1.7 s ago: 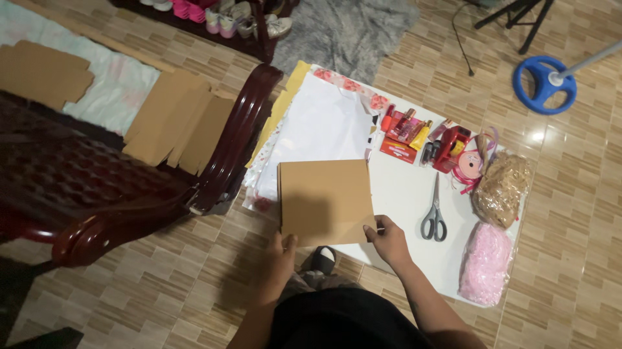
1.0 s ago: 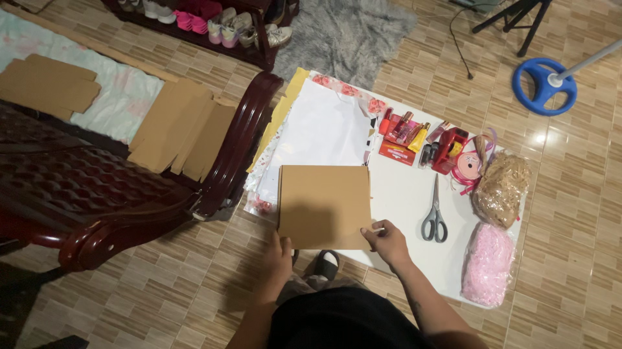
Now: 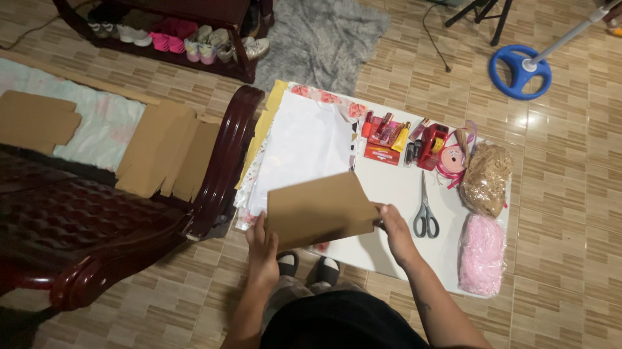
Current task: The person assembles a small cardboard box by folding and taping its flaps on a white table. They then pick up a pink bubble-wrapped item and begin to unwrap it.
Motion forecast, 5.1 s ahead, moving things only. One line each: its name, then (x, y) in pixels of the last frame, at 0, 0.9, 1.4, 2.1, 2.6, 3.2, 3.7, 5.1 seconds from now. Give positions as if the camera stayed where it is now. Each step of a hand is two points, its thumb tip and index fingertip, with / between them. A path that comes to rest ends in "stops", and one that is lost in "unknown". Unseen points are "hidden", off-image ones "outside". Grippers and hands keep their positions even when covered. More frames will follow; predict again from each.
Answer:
brown cardboard box: (321, 209) (323, 189) stops
left hand: (271, 233)/(261, 212) (275, 177)/(279, 177) (267, 175)/(281, 178) (268, 174)/(278, 180) (268, 177)/(283, 181) (268, 175)/(282, 179) (268, 173)/(281, 180) (303, 188)/(285, 177)
right hand: (386, 207)/(371, 206) (367, 212)/(368, 157) (364, 207)/(364, 172) (374, 186)/(364, 170) (373, 189)/(367, 174) (370, 192)/(365, 178) (373, 179)/(369, 175) (376, 185)/(374, 172)

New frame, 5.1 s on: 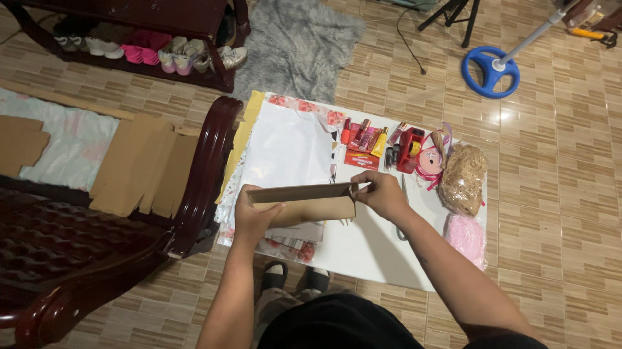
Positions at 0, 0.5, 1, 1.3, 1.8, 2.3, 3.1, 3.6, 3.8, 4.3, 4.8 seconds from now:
brown cardboard box: (302, 204) (303, 200) (304, 203) (302, 204) (303, 206) (302, 207) (305, 207) (305, 211) (305, 212) (308, 212) (316, 212)
left hand: (283, 203)/(265, 193) (283, 205)/(263, 193) (285, 207)/(265, 197) (284, 206)/(264, 196) (283, 205)/(262, 195) (282, 206)/(262, 194) (283, 207)/(268, 194) (264, 208)/(266, 202) (253, 201)/(266, 204) (265, 202)/(269, 206) (248, 207)/(260, 201)
right hand: (357, 196)/(355, 183) (356, 209)/(355, 194) (354, 206)/(362, 191) (355, 208)/(353, 180) (360, 204)/(353, 187) (355, 206)/(350, 192) (353, 224)/(354, 200) (354, 225)/(355, 207) (354, 223)/(354, 208) (348, 230)/(348, 217) (271, 228)/(255, 208)

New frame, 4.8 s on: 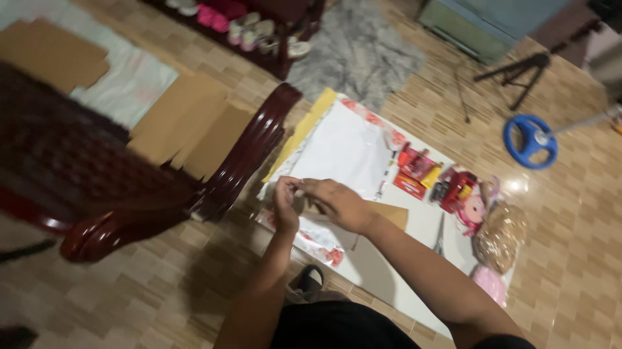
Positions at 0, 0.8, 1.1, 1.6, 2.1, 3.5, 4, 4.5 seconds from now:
brown cardboard box: (354, 212) (353, 219) (352, 220) (356, 220) (357, 219) (370, 200) (348, 160) (354, 162)
left hand: (287, 187)/(298, 185) (332, 212)/(313, 183) (333, 212)/(316, 184) (335, 212)/(321, 186) (333, 212)/(322, 188) (333, 210)/(322, 189) (341, 196)/(311, 182) (337, 216)/(351, 193)
right hand: (312, 213)/(303, 189) (329, 205)/(309, 203) (333, 203)/(312, 201) (331, 208)/(314, 200) (333, 207)/(312, 201) (329, 209)/(306, 199) (358, 192)/(376, 169) (349, 215)/(350, 201)

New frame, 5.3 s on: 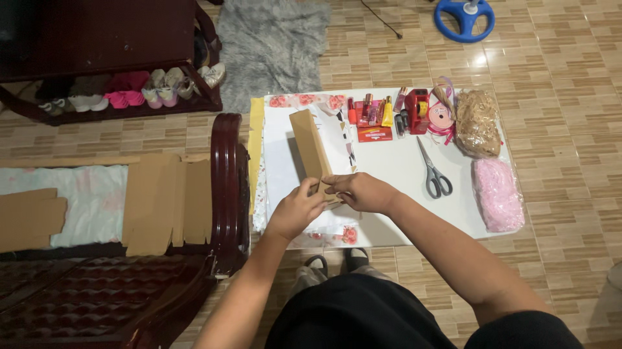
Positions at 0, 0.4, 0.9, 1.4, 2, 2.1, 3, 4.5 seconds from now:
left hand: (326, 206)/(323, 199) (332, 208)/(328, 199) (332, 206)/(328, 199) (336, 207)/(332, 195) (336, 209)/(338, 189) (337, 209)/(336, 191) (323, 224)/(327, 205) (329, 227)/(333, 207)
right hand: (343, 197)/(331, 192) (345, 199)/(334, 193) (351, 203)/(331, 192) (345, 206)/(340, 197) (345, 207)/(340, 200) (344, 207)/(339, 199) (339, 200)/(336, 195) (349, 201)/(345, 197)

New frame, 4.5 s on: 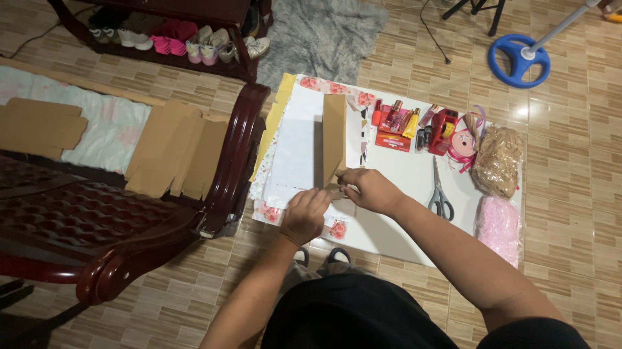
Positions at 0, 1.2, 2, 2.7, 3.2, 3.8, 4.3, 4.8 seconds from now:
left hand: (320, 209)/(329, 192) (331, 215)/(338, 195) (328, 214)/(340, 192) (335, 216)/(340, 194) (335, 197)/(342, 176) (341, 197)/(346, 182) (335, 200)/(347, 186) (342, 202)/(349, 191)
right hand: (346, 191)/(344, 186) (349, 194)/(344, 189) (341, 190)/(343, 185) (347, 196)/(348, 189) (350, 194)/(351, 192) (352, 198)/(359, 192) (355, 190)/(362, 176) (351, 193)/(357, 179)

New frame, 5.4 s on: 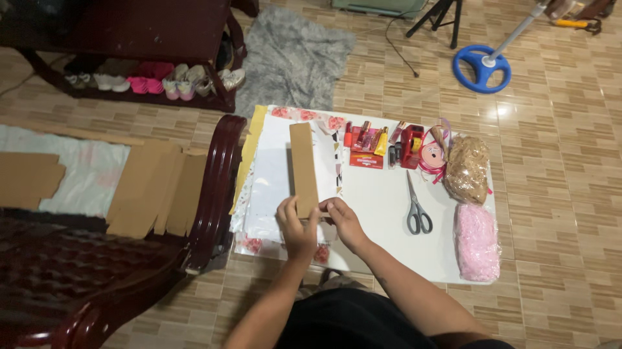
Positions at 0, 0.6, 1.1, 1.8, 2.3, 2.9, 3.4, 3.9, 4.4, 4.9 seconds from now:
brown cardboard box: (303, 170) (295, 172) (300, 158) (301, 165) (284, 177) stops
left hand: (315, 210)/(297, 197) (304, 211)/(283, 197) (276, 191)/(271, 183) (281, 199)/(276, 192) (283, 218)/(276, 198) (296, 212)/(295, 213) (274, 137)/(271, 126) (272, 129)/(272, 127) (279, 124)/(278, 125) (260, 188)/(256, 186)
right hand: (329, 206)/(321, 209) (327, 202)/(313, 207) (316, 207)/(315, 194) (294, 205)/(294, 204) (323, 222)/(327, 217) (302, 202)/(302, 205) (302, 147)/(304, 141) (293, 132)/(296, 133) (303, 123)/(302, 123) (299, 191)/(315, 177)

